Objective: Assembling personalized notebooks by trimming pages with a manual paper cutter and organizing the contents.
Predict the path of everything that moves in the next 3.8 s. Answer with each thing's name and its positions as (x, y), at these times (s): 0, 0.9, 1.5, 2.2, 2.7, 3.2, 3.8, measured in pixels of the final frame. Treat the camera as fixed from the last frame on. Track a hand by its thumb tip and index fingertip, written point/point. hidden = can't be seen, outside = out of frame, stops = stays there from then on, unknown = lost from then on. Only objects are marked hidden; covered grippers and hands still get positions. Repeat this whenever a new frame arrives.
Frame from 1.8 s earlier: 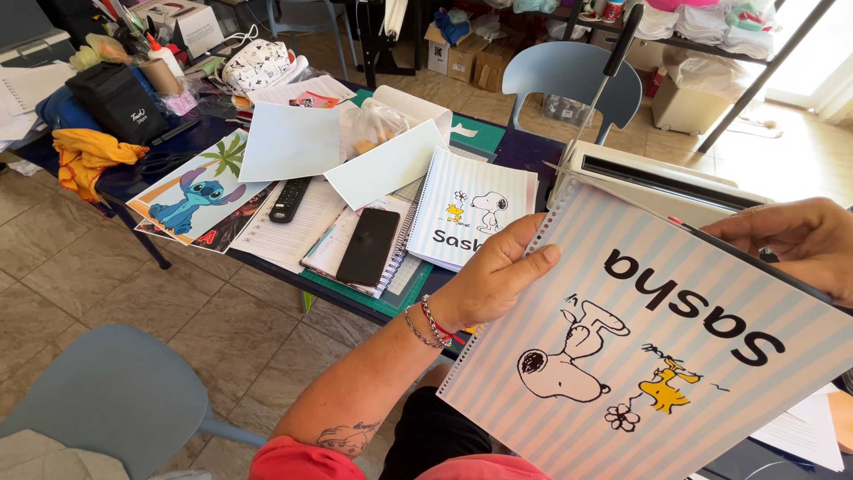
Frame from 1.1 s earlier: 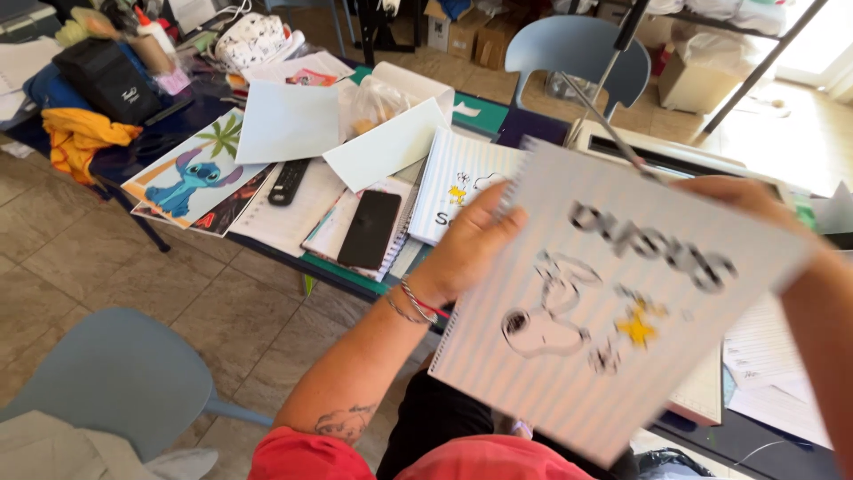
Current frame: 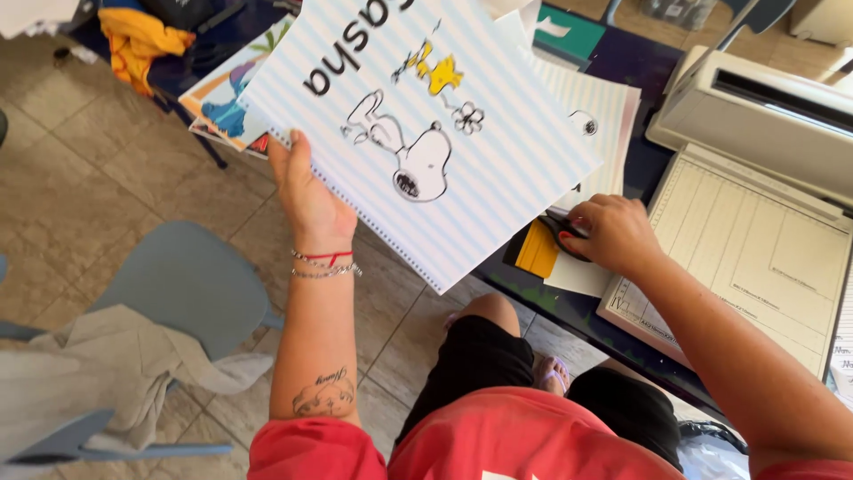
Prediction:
striped Snoopy cover sheet with white back: (420, 120) (619, 266) (657, 272) (694, 298) (700, 295) (697, 296) (696, 301)
scissors with red and black handles: (560, 228) hidden hidden (540, 224) stops
left hand: (296, 121)/(281, 104) (468, 177)/(526, 160) (577, 251)/(572, 197) (695, 291)/(705, 241) (692, 319)/(708, 275) (667, 325)/(680, 280) (657, 316)/(669, 269)
right hand: (563, 242)/(573, 218) (810, 302)/(808, 299) (850, 356)/(851, 329) outside outside outside outside

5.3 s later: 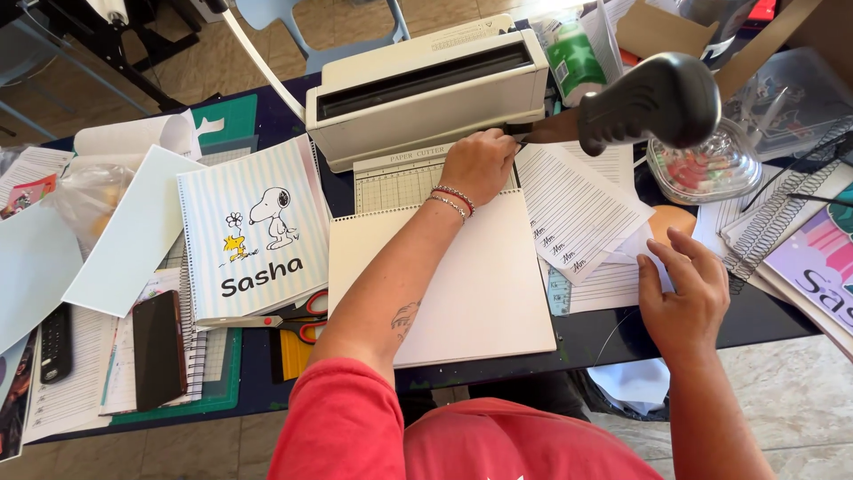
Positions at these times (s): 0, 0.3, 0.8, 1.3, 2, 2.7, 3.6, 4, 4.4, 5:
left hand: (515, 147)/(506, 158) (522, 142)/(508, 151) (518, 145)/(514, 154) (523, 148)/(519, 140) (519, 147)/(513, 162) (505, 186)/(504, 192) (543, 145)/(537, 132) (539, 143)/(534, 140) (541, 150)/(534, 144) (526, 150)/(523, 157)
right hand: (649, 255)/(653, 245) (648, 256)/(651, 247) (643, 254)/(646, 246) (641, 253)/(645, 244) (640, 251)/(644, 243) (654, 249)/(649, 245) (617, 264)/(613, 261) stops

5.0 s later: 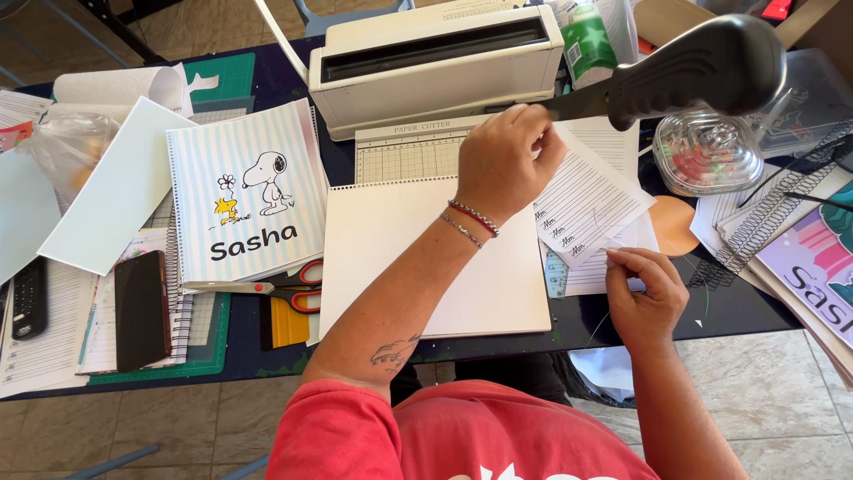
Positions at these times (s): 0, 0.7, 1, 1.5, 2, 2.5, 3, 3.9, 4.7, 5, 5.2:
left hand: (548, 133)/(544, 140) (556, 132)/(550, 138) (550, 133)/(545, 128) (560, 129)/(554, 137) (542, 131)/(539, 134) (562, 132)/(554, 131) (542, 132)/(542, 125) (558, 128)/(554, 111) stops

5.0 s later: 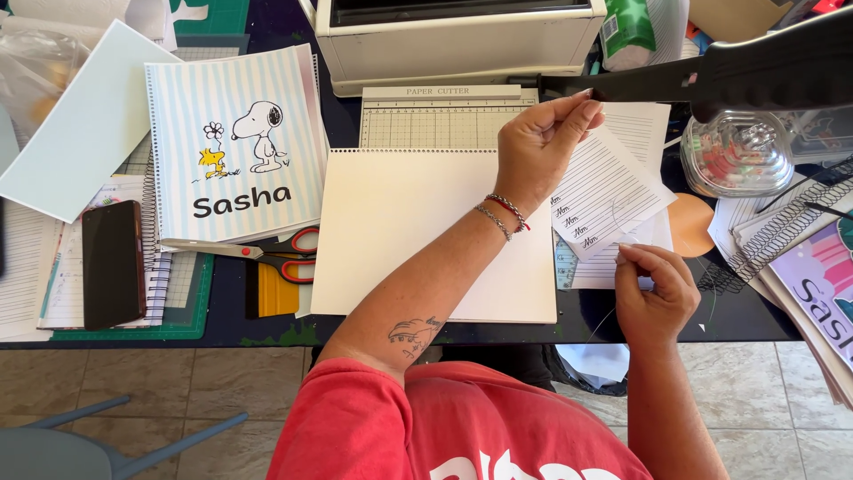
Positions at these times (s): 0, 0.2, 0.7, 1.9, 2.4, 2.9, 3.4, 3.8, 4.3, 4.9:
thin clear laminate trimming: (593, 96) (591, 93) (584, 93) (637, 264) (683, 384) (684, 363) (686, 374) (696, 370) (634, 351) hidden
left hand: (594, 110)/(592, 96) (589, 111)/(592, 95) (585, 108)/(586, 94) (629, 271)/(644, 274) (672, 387)/(686, 383) (615, 240)/(635, 224) (625, 241)/(629, 239) (699, 376)/(693, 373) (633, 412)/(667, 395) (544, 311)/(560, 255)
right hand: (628, 253)/(626, 250) (629, 251)/(624, 249) (627, 251)/(624, 250) (647, 271)/(652, 262) (695, 387)/(697, 394) (689, 368)/(696, 391) (686, 379)/(694, 377) (668, 380)/(713, 342) (629, 349)/(626, 344) (614, 355)/(618, 350)

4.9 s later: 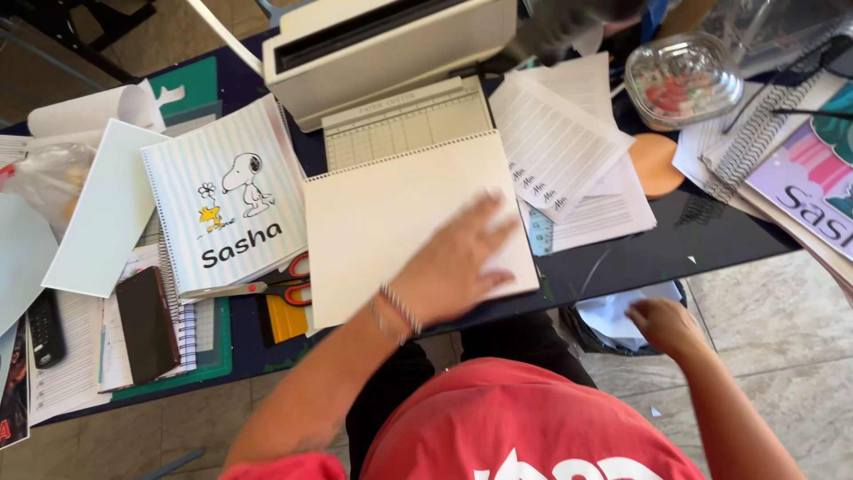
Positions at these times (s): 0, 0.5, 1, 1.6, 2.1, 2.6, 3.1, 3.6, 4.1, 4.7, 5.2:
paper cutter blade arm with black handle: (546, 29) (546, 29) (556, 102) (536, 224) (539, 231) (538, 231) (542, 238) (536, 230) (537, 228) (537, 239) (535, 243)
left hand: (516, 280)/(519, 223) (504, 254)/(494, 143) (499, 243)/(488, 137) (502, 250)/(487, 138) (504, 250)/(490, 137) (505, 249)/(489, 136) (504, 248)/(492, 135) (505, 244)/(491, 133) (517, 238)/(490, 130) stops
right hand: (630, 313)/(635, 307) (635, 185)/(655, 169) (544, 135)/(585, 59) (547, 304)/(569, 288) (548, 310)/(567, 302) (547, 312)/(566, 304) (541, 326)/(570, 304) (522, 387)/(557, 303) (530, 340)/(557, 272) (552, 339)/(556, 279) (547, 345)/(553, 287)

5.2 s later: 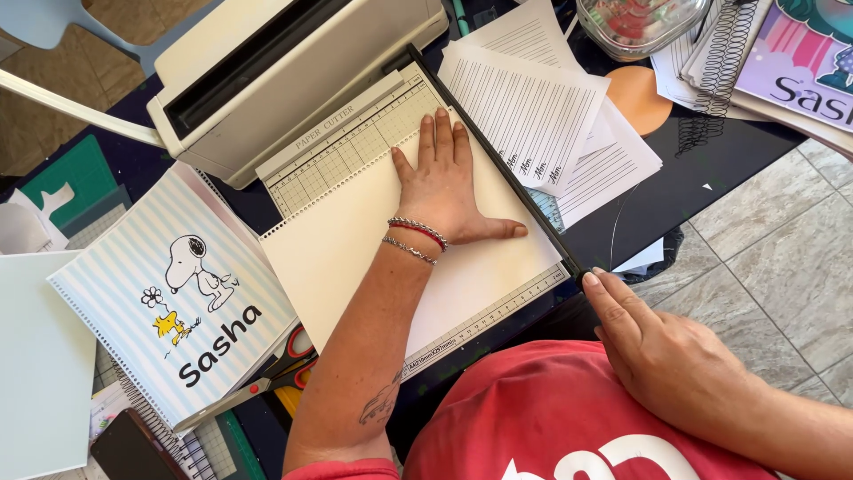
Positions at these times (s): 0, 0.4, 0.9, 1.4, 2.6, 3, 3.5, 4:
striped Snoopy cover sheet with white back: (407, 244) (406, 242) (409, 248) (401, 279) (362, 300) stops
paper cutter blade arm with black handle: (549, 233) (572, 228) (588, 47) outside outside stops
left hand: (528, 234)/(456, 122) (524, 230)/(454, 122) (509, 225)/(453, 156) (430, 383)/(400, 343) (327, 434)/(290, 418) (325, 433)/(289, 418) (320, 435)/(284, 419) (326, 433)/(292, 415)
right hand: (605, 339)/(592, 279) (641, 332)/(634, 315) (672, 8)/outside outside outside (409, 26)/(432, 43) (418, 24)/(425, 44) (410, 40)/(423, 47)

